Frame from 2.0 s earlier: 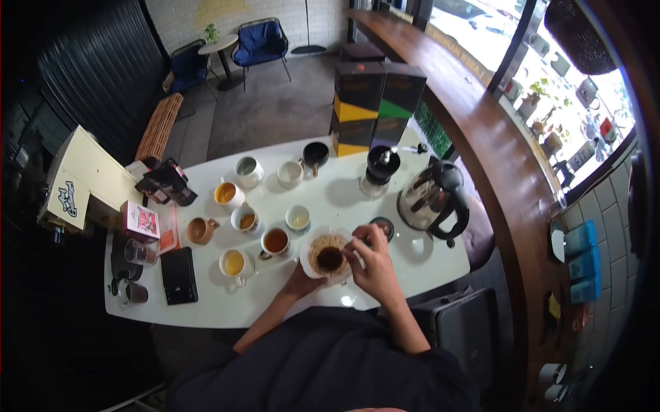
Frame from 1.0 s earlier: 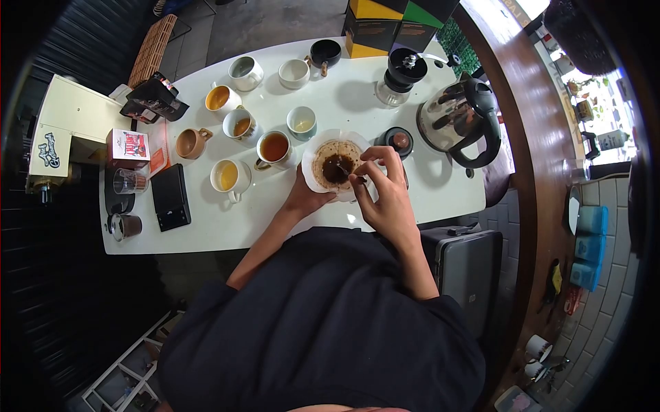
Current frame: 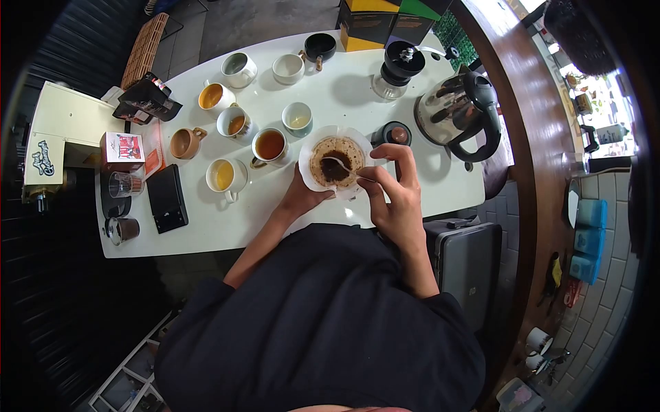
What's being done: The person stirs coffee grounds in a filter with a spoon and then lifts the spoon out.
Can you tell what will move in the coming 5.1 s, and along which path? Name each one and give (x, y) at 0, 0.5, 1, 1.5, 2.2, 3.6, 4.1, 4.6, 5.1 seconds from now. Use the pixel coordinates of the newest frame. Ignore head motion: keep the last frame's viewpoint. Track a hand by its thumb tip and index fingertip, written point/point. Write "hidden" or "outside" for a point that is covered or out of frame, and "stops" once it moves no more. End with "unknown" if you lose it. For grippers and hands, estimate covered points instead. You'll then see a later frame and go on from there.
right hand: (359, 183)/(361, 174) (358, 176)/(359, 168) (365, 171)/(366, 163) (353, 183)/(354, 173) (358, 184)/(360, 175) (356, 194)/(354, 186) (359, 192)/(359, 185) (354, 176)/(359, 170) (353, 180)/(359, 171)

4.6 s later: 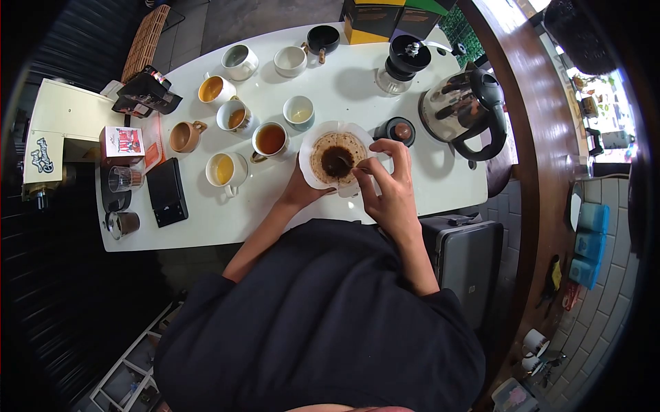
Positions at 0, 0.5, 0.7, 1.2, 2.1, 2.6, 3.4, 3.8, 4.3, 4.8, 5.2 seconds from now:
left hand: (346, 185)/(337, 144) (344, 181)/(335, 143) (336, 176)/(330, 146) (334, 172)/(332, 142) (343, 185)/(341, 152) (339, 183)/(338, 147) (343, 181)/(340, 147) (348, 186)/(336, 146) (345, 186)/(331, 144) stops
right hand: (356, 173)/(361, 168) (355, 178)/(361, 169) (356, 180)/(363, 173) (355, 173)/(360, 162) (345, 182)/(352, 174) (344, 185)/(351, 178) (349, 180)/(355, 172) (349, 177)/(353, 169) (355, 179)/(359, 171) (357, 172)/(361, 165) (350, 182)/(356, 173)

